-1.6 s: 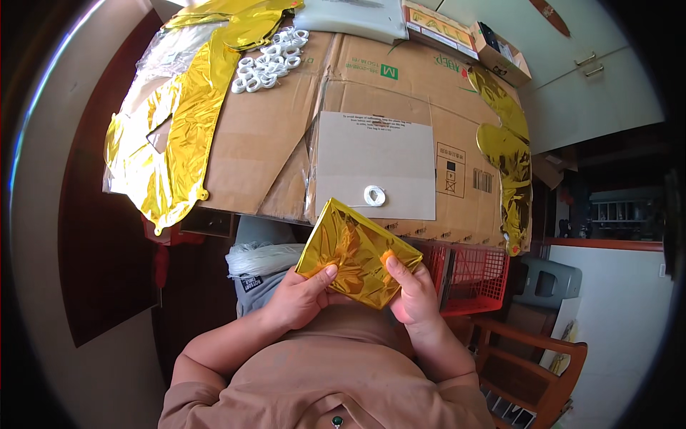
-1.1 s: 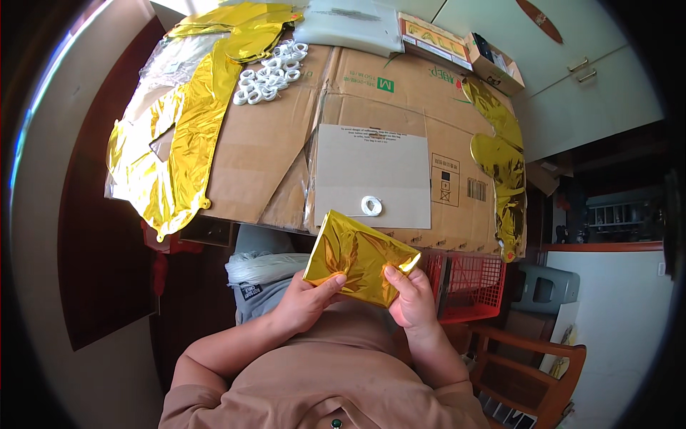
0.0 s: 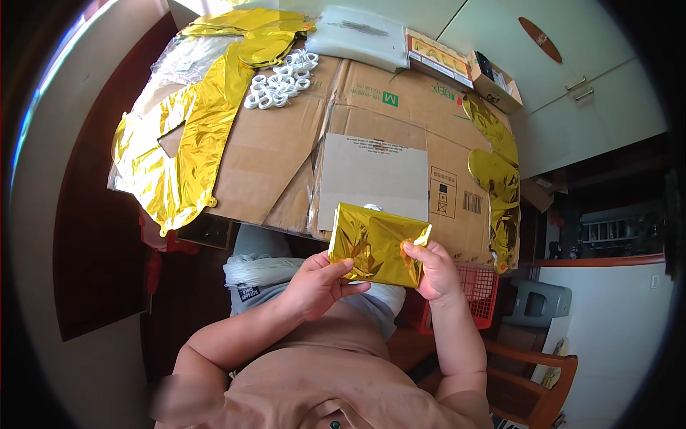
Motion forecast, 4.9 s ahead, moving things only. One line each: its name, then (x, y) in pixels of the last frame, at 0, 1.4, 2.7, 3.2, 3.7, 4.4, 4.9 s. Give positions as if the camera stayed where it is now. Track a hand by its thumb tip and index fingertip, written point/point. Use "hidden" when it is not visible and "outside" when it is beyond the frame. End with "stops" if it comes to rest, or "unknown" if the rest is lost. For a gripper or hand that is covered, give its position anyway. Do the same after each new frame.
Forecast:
folded gold foil balloon: (378, 246) (381, 224) (377, 225) (379, 232) (378, 231) (379, 229) (378, 215)
left hand: (349, 259)/(362, 251) (343, 243)/(338, 209) (348, 244)/(361, 244) (358, 256)/(370, 255) (331, 201)/(336, 192) (339, 191)/(337, 186) (335, 193)/(336, 187)
right hand: (407, 244)/(399, 241) (408, 219)/(404, 218) (413, 215)/(412, 227) (384, 272)/(376, 224) (385, 263)/(370, 225) (384, 252)/(369, 222) (385, 233)/(368, 207)

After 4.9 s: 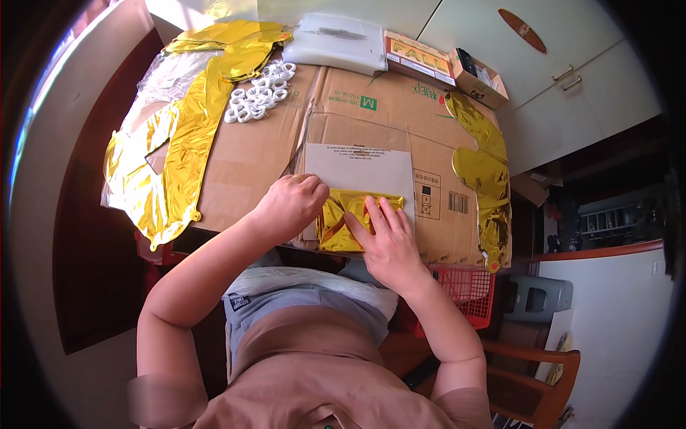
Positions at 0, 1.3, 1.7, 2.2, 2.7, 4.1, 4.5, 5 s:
folded gold foil balloon: (360, 221) (366, 203) (365, 201) (362, 192) (362, 191) (361, 187) (362, 185) (362, 178)
white backing card: (359, 194) (360, 185) (361, 186) (358, 182) (360, 182) (361, 174) (362, 173) (363, 167)
clear plastic bag with warning text: (360, 173) (359, 163) (359, 163) (356, 162) (356, 163) (357, 160) (359, 159) (362, 153)
left hand: (316, 201)/(317, 196) (308, 218)/(332, 191) (307, 216)/(332, 189) (313, 208)/(331, 184) (313, 209)/(329, 192) (334, 238)/(329, 208) (331, 226)/(334, 216) (332, 217)/(322, 169)
right hand: (369, 239)/(350, 214) (393, 222)/(381, 201) (384, 227)/(379, 200) (387, 215)/(371, 194) (358, 250)/(354, 209) (389, 204)/(403, 175) (386, 213)/(392, 186) (390, 209)/(394, 186)

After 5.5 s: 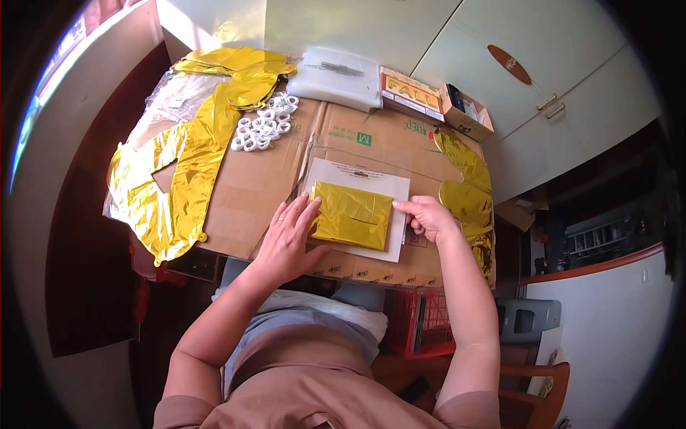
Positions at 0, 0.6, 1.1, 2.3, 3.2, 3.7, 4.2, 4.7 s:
folded gold foil balloon: (352, 217) (328, 281) (332, 272) (334, 264) (331, 263) (334, 262) stops
white backing card: (355, 209) (334, 273) (338, 266) (339, 259) (339, 255) (343, 253) stops
clear plastic bag with warning text: (358, 195) (340, 256) (343, 249) (345, 246) (346, 243) stops
left hand: (323, 249)/(317, 198) (313, 306)/(327, 317) (319, 297)/(334, 302) (330, 302)/(344, 310) (326, 292)/(338, 299) (333, 292)/(341, 301) stops
right hand: (395, 202)/(402, 210) (382, 275)/(376, 277) (379, 289)/(371, 269) (354, 276)/(354, 275) (354, 278)/(352, 271) (349, 271)/(351, 263) (346, 270)/(349, 269) (344, 272)/(347, 272)

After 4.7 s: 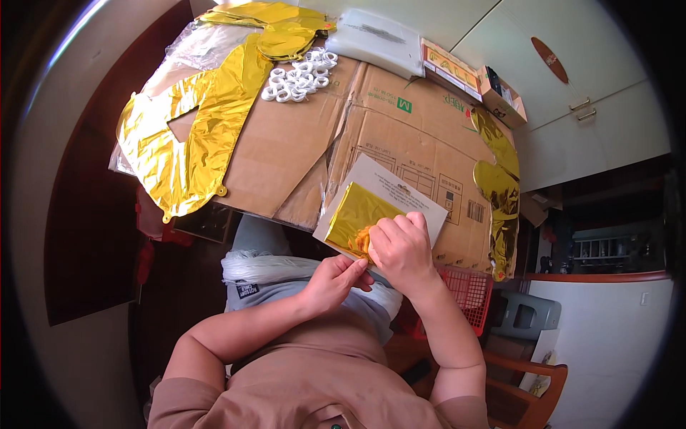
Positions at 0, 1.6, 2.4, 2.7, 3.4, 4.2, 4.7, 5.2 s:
folded gold foil balloon: (367, 225) (383, 222) (388, 214) (386, 214) (388, 226) (386, 217) (386, 208) (389, 208)
white backing card: (378, 218) (390, 211) (395, 203) (394, 203) (393, 217) (391, 209) (389, 199) (392, 200)
left hand: (364, 259)/(370, 274) (375, 252)/(383, 249) (384, 240)/(390, 235) (379, 238)/(388, 238) (377, 259)/(391, 262) (378, 260)/(390, 258) stops
right hand: (376, 241)/(380, 241) (396, 266)/(396, 250) (400, 252)/(401, 243) (398, 254)/(399, 243) (390, 271)/(389, 249) (390, 262)/(391, 246) (388, 254)/(389, 238) (388, 244)/(394, 226)

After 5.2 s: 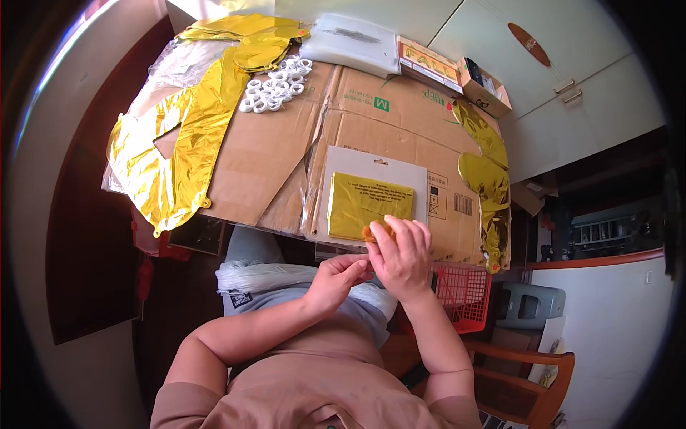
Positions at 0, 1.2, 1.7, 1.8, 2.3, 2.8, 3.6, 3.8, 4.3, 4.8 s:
left hand: (363, 261)/(373, 257) (364, 263)/(374, 265) (340, 236)/(342, 219) (351, 215)/(355, 182) unknown
right hand: (373, 244)/(377, 225) (360, 238)/(364, 217) (410, 230)/(426, 206) (402, 230)/(423, 200) (397, 236)/(416, 205) (397, 208)/(410, 189) (397, 217)/(411, 189) (397, 219)/(412, 191) (408, 250)/(419, 225) (430, 241)/(434, 229)

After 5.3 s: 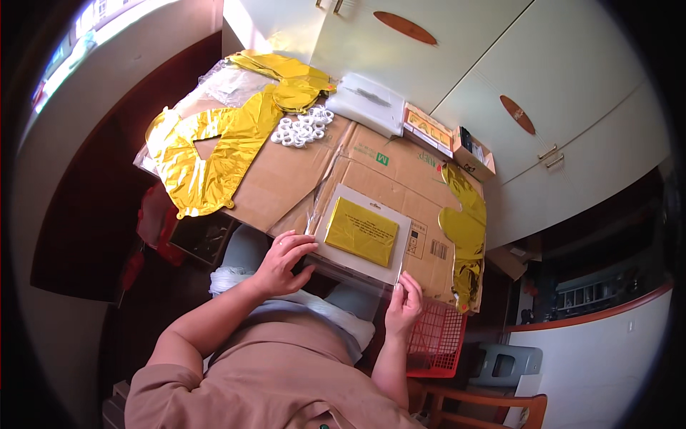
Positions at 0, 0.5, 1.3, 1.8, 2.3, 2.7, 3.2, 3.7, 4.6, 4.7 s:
folded gold foil balloon: (361, 232) (361, 232) (351, 260) (339, 252) (340, 250) (338, 251) (337, 250) (340, 250) stops
white backing card: (362, 232) (362, 232) (353, 257) (342, 250) (343, 249) stops
clear plastic bag with warning text: (359, 239) (361, 239) (349, 262) (337, 257) (337, 256) (336, 257) (335, 256) (339, 256) stops
left hand: (310, 267)/(317, 246) (302, 267)/(301, 260) (306, 266)/(311, 264) (312, 221)/(321, 214) (345, 224)/(353, 226) (344, 230)/(350, 231) (343, 228)/(347, 231) (341, 234)/(356, 216) (286, 272)/(280, 262) (290, 279)/(281, 264)
right hand: (399, 285)/(403, 278) (395, 284)/(386, 288) (376, 304)/(371, 302) (369, 294)/(361, 290) (367, 295)/(360, 288) (367, 295)/(359, 289) (368, 294)/(360, 288) (369, 293)/(363, 287) (375, 295)/(373, 285) (376, 294)/(373, 283)

